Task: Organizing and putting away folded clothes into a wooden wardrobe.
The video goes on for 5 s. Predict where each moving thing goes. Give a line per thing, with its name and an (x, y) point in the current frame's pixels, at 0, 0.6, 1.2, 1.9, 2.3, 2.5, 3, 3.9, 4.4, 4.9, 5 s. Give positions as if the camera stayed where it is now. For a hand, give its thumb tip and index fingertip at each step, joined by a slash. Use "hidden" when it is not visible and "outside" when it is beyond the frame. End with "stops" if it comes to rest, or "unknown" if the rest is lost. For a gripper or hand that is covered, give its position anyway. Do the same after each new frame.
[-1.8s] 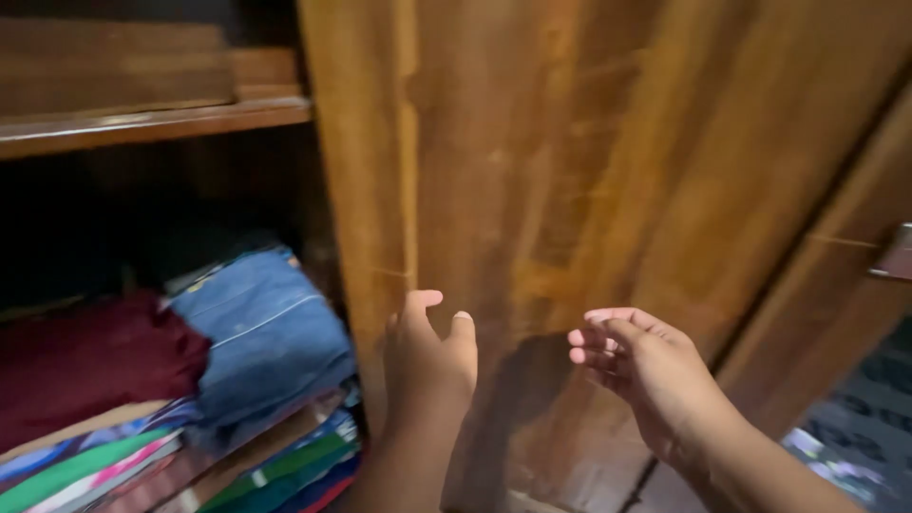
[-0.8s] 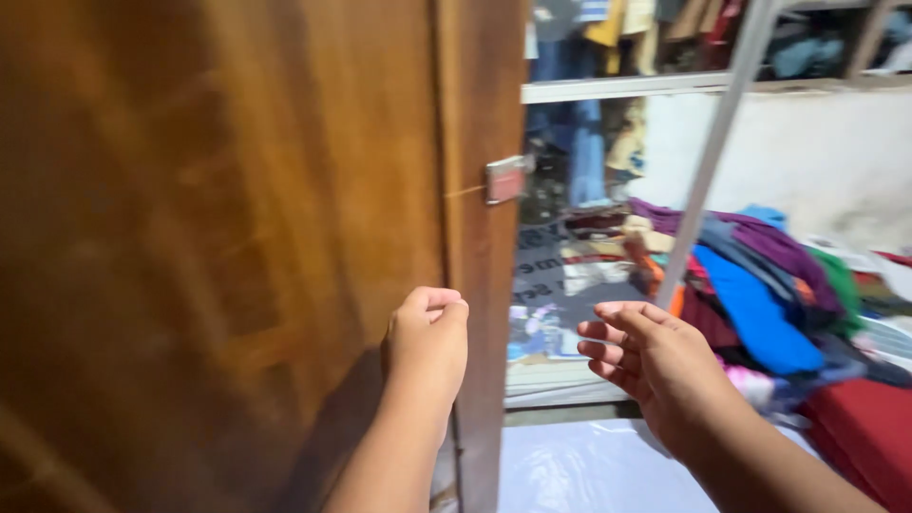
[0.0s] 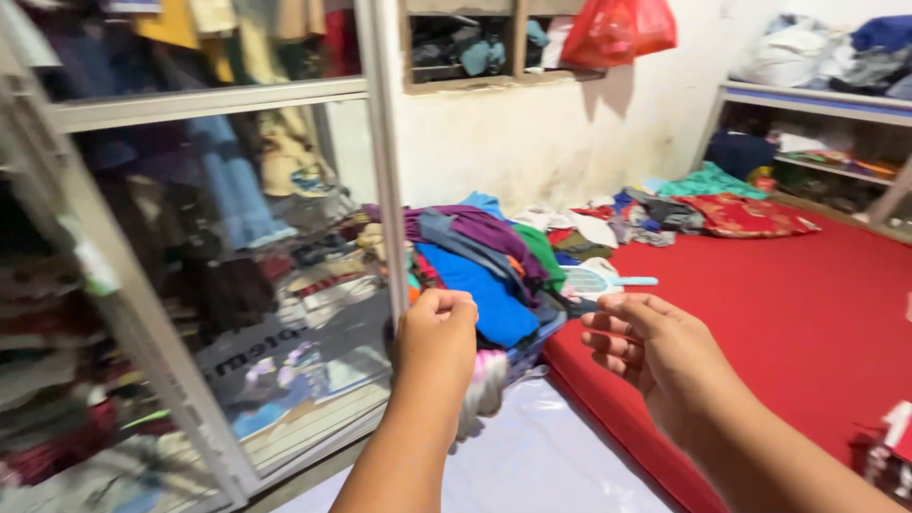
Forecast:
folded red and white flag: (901, 423) (901, 423) (901, 423) (901, 423) (901, 423) (901, 423) outside outside outside outside outside
left hand: (465, 302)/(467, 304) (594, 275)/(592, 282) (665, 239)/(669, 245) (829, 286)/(832, 291) (894, 361)/(887, 367) outside/(910, 405) outside outside outside outside outside
right hand: (613, 302)/(604, 306) (718, 281)/(711, 285) (771, 248)/(767, 254) outside outside outside outside outside outside outside outside

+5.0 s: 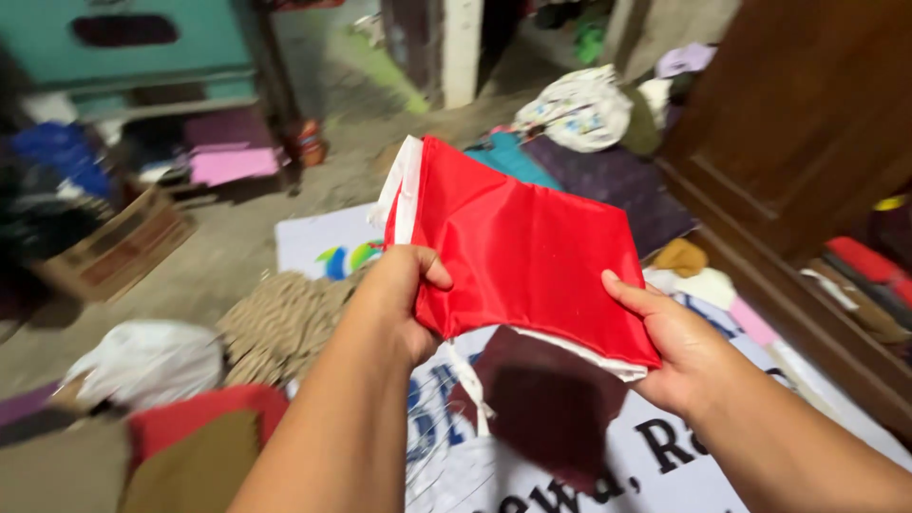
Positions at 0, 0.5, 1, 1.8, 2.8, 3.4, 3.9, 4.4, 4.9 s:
folded red and white flag: (520, 259) (784, 332) outside outside outside outside outside outside outside
left hand: (438, 278)/(455, 253) (711, 316)/(718, 311) outside outside outside outside outside outside outside
right hand: (608, 276)/(584, 276) outside/(894, 345) outside outside outside outside outside outside outside

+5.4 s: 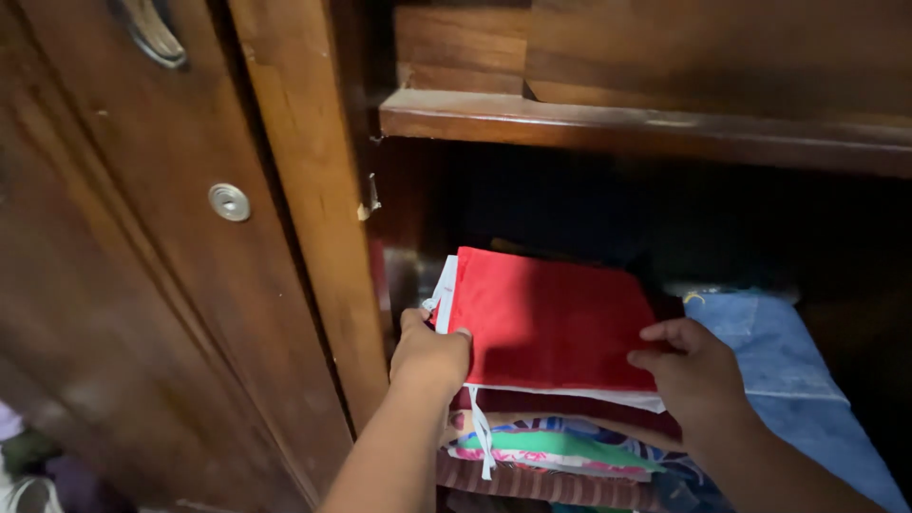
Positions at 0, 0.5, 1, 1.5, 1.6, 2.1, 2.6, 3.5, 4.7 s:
folded red and white flag: (549, 325) (563, 398) (563, 398) (563, 398) hidden hidden hidden hidden hidden
left hand: (461, 334)/(419, 313) (454, 429)/(399, 412) outside unknown
right hand: (637, 356)/(645, 336) (673, 384)/(672, 368) outside outside outside unknown

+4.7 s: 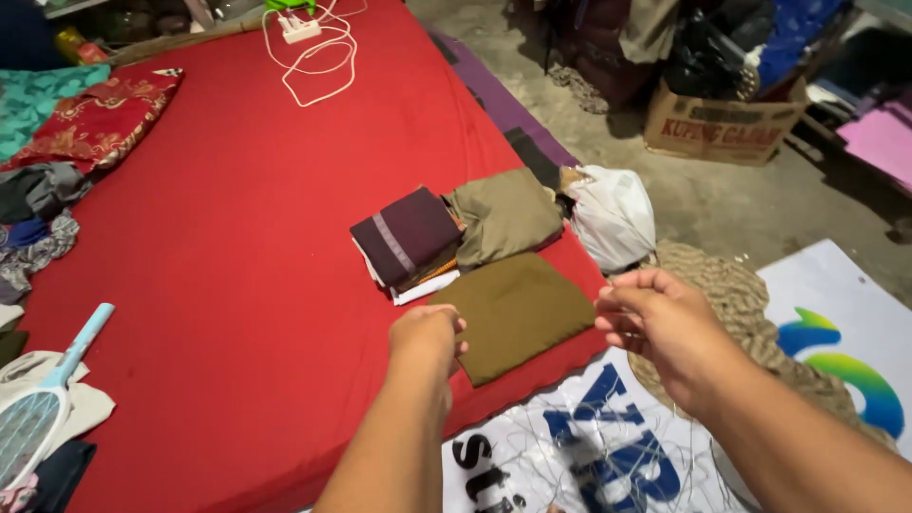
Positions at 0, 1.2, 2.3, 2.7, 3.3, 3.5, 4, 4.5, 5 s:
folded mustard-brown garment: (513, 313) (513, 313) (519, 295) (540, 258) (617, 182) (659, 178) (829, 289) outside hidden
left hand: (452, 322)/(461, 315) (479, 339)/(460, 351) (514, 276)/(525, 283) (519, 218)/(541, 224) (560, 94)/(600, 93) (601, 68)/(647, 69) (782, 102)/(861, 123) outside unknown
right hand: (610, 292)/(612, 290) (560, 317)/(558, 322) (574, 290)/(540, 315) (637, 308)/(627, 312) (702, 273)/(653, 302) (747, 283)/(701, 296) outside unknown

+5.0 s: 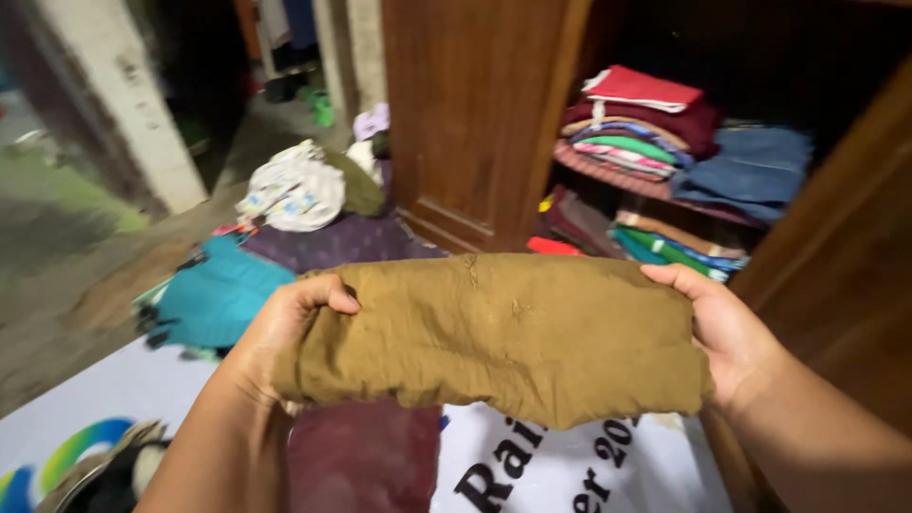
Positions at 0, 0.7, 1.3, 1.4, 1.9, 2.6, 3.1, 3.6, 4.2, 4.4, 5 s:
folded mustard-brown garment: (496, 339) (653, 219) (691, 145) (706, 132) (782, 73) (760, 46) (721, 57) (705, 90) (685, 95) stops
left hand: (346, 298)/(384, 292) (538, 168)/(559, 178) (594, 97)/(602, 115) (606, 86)/(616, 101) (688, 38)/(696, 50) (688, 18)/(686, 23) (673, 26)/(677, 19) (643, 66)/(643, 42) (678, 78)/(672, 68) (678, 84)/(670, 70) (705, 64)/(693, 46)
right hand: (646, 270)/(608, 286) (835, 201)/(787, 217) (876, 125)/(830, 149) (883, 116)/(835, 140) outside/(891, 59) (883, 32)/(852, 41) (810, 51)/(789, 67) (770, 99)/(782, 115) (745, 104)/(776, 107) (731, 109)/(761, 122) (754, 88)/(779, 108)

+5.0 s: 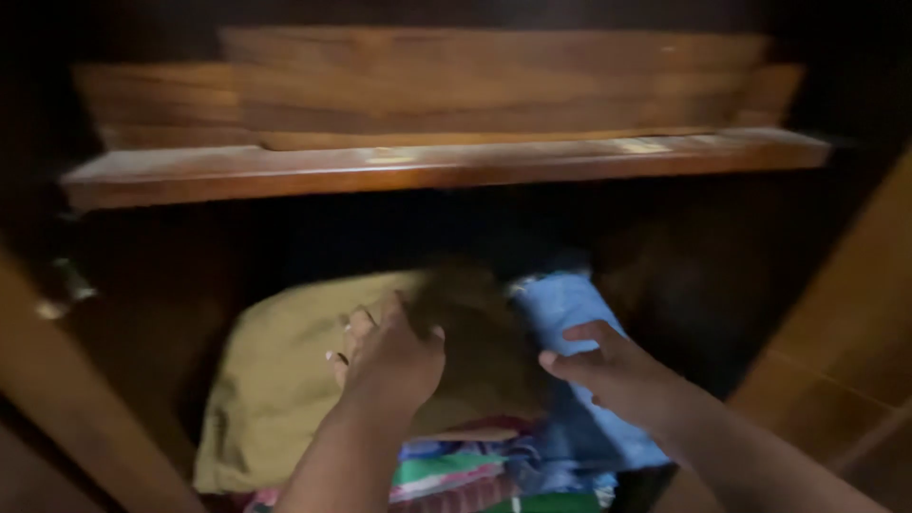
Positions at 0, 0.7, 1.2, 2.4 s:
left hand: (439, 333)/(392, 294) outside outside unknown
right hand: (546, 354)/(576, 343) outside unknown

